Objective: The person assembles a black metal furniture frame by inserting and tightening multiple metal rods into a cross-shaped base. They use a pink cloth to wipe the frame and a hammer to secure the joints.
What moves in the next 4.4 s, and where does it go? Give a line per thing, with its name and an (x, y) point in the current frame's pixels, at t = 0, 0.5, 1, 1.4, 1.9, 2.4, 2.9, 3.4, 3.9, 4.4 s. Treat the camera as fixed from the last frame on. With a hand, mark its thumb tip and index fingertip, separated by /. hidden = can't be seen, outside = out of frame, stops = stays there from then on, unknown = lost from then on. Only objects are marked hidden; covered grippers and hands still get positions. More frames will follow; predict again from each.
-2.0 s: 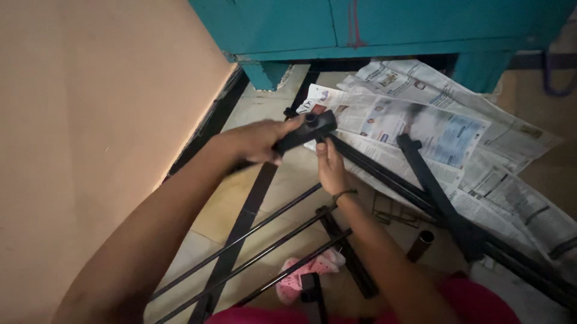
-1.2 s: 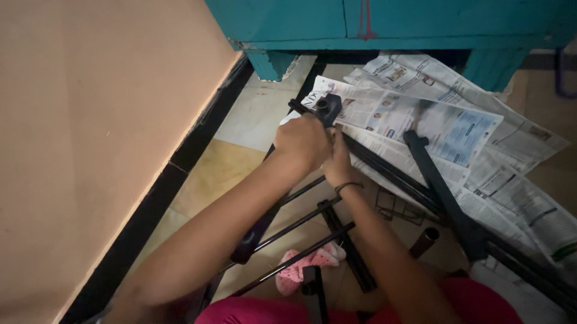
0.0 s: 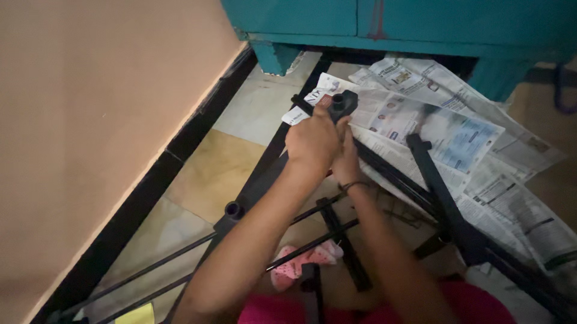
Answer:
black plastic crossbar with two sockets: (281, 164) (276, 126) (293, 166) (276, 129) (300, 175) (274, 126) (271, 139) (304, 177) (277, 112) (273, 119)
left hand: (347, 121)/(318, 116) (330, 130)/(320, 97) (348, 123)/(317, 108) (330, 139)/(321, 101) (349, 124)/(316, 111) (331, 128)/(323, 102) (327, 134)/(321, 96) (345, 142)/(342, 130) (295, 128)/(320, 100) (295, 223)/(287, 192)
right hand: (334, 132)/(342, 126) (335, 133)/(344, 125) (335, 133)/(345, 120) (336, 132)/(346, 123) (339, 137)/(350, 120) (336, 133)/(337, 125) (337, 134)/(346, 124) (338, 136)/(343, 120) (332, 136)/(337, 125) (332, 156)/(360, 136)

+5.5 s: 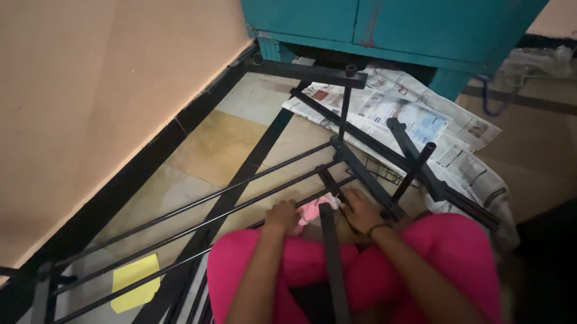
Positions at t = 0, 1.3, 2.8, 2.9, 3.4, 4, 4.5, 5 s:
short black metal tube: (413, 173) (414, 175) (408, 174) (407, 174) (410, 173) (409, 169) (399, 167) (391, 161)
black rack frame with three long rods: (207, 221) (207, 221) (232, 214) (232, 212) (222, 215) (233, 203) stops
left hand: (301, 211)/(293, 208) (344, 209)/(339, 195) (425, 175)/(417, 186) (423, 170)/(413, 185) (417, 176)/(406, 162) (401, 211)/(423, 203) (387, 193)/(394, 184) (389, 198)/(386, 190)
right hand: (343, 206)/(343, 190) (397, 167)/(400, 176) (392, 217)/(392, 187) (394, 213)/(390, 185) (390, 207)/(391, 186) (387, 208)/(386, 189) (383, 211)/(384, 193) (380, 216)/(382, 198)

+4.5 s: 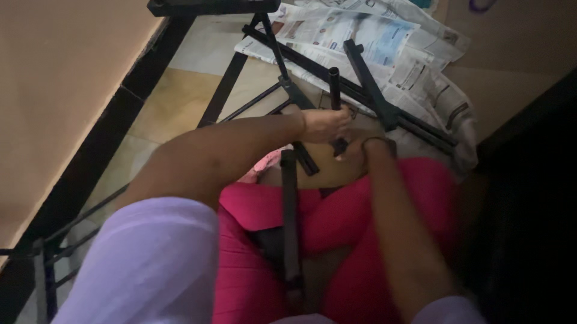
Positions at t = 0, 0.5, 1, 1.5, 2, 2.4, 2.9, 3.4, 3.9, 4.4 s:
black rack frame with three long rods: (194, 169) (193, 165) (183, 167) (177, 168) (175, 174) (180, 171) (160, 182) (160, 177) stops
left hand: (331, 133)/(339, 122) (341, 138)/(339, 130) (339, 138)/(338, 127) (329, 154)/(338, 134) (354, 107)/(352, 116) (360, 97)/(354, 109) (345, 103)/(340, 98) (323, 121)/(308, 107) (335, 121)/(297, 105) (332, 123)/(306, 105)
right hand: (343, 151)/(346, 132) (339, 157)/(343, 138) (339, 152)/(345, 131) (341, 152)/(343, 134) (331, 148)/(339, 117) (339, 145)/(345, 123) (345, 117)/(349, 104) (311, 99)/(323, 114) (324, 92)/(324, 115) (319, 107)/(324, 109)

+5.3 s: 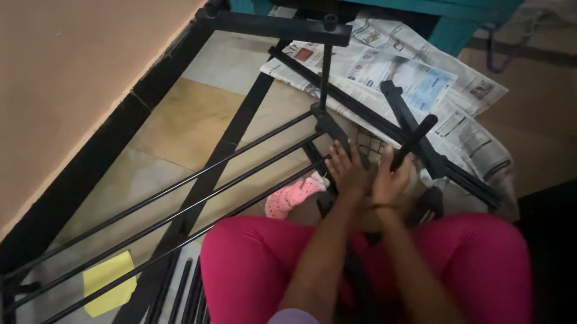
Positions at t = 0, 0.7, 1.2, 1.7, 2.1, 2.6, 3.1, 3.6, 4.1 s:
short black metal tube: (406, 148) (419, 139) (401, 150) (412, 141) (401, 153) (410, 143) (406, 144) (403, 148) (402, 145)
right hand: (388, 148)/(388, 155) (385, 146)/(394, 160) (387, 139)/(382, 157) (385, 146)/(389, 154) (389, 142)/(384, 161) (385, 145)/(388, 153) (387, 138)/(386, 153) (385, 139)/(390, 143) (404, 167)/(408, 148)

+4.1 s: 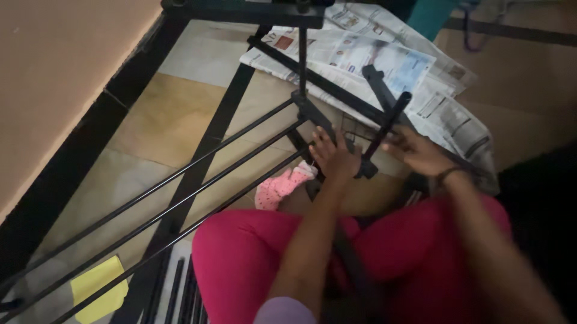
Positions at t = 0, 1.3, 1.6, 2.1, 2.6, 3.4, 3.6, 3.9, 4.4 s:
short black metal tube: (385, 129) (383, 127) (385, 127) (373, 123) (348, 123) (354, 125) (348, 120) (350, 115) (348, 119)
black rack frame with three long rods: (180, 202) (198, 183) (196, 187) (204, 176) (195, 172) (203, 172) stops
left hand: (361, 144)/(333, 125) (400, 110)/(399, 116) (404, 119)/(392, 114) (363, 167)/(383, 149) (351, 153)/(346, 146) (349, 147)/(363, 139) (343, 151)/(352, 145) (347, 155)/(353, 148) (347, 145)/(351, 136)
right hand: (388, 150)/(391, 131) (350, 171)/(359, 155) (350, 172)/(356, 158) (341, 167)/(343, 158) (332, 173)/(340, 157) (330, 172)/(338, 154) (332, 168)/(339, 154) (332, 170)/(338, 160) (335, 170)/(342, 152)

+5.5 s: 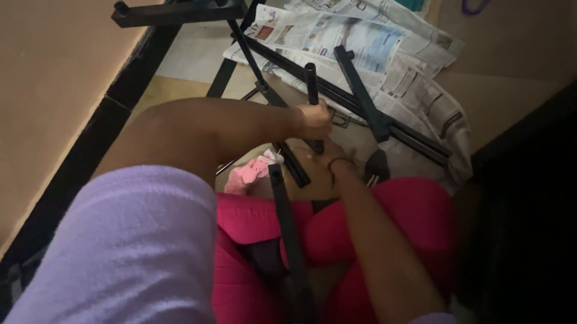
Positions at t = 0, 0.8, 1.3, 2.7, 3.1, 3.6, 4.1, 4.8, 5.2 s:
short black metal tube: (314, 101) (311, 103) (307, 100) (331, 114) (337, 108) (324, 119) (338, 113) (336, 112) (346, 99)
black rack frame with three long rods: (180, 171) (182, 171) (165, 174) (149, 197) stops
left hand: (313, 131)/(312, 124) (311, 126)/(314, 118) (315, 131)/(317, 123) (314, 156)/(316, 134) (313, 162)/(316, 141) (320, 165)/(317, 135) (315, 158)/(316, 135) stops
right hand: (306, 157)/(316, 137) (309, 155)/(319, 138) (308, 147)/(318, 135) (319, 100)/(319, 123) (315, 115)/(326, 123) (309, 112)/(318, 118) (321, 113)/(324, 124) (322, 102)/(321, 115) (319, 118)/(334, 123)

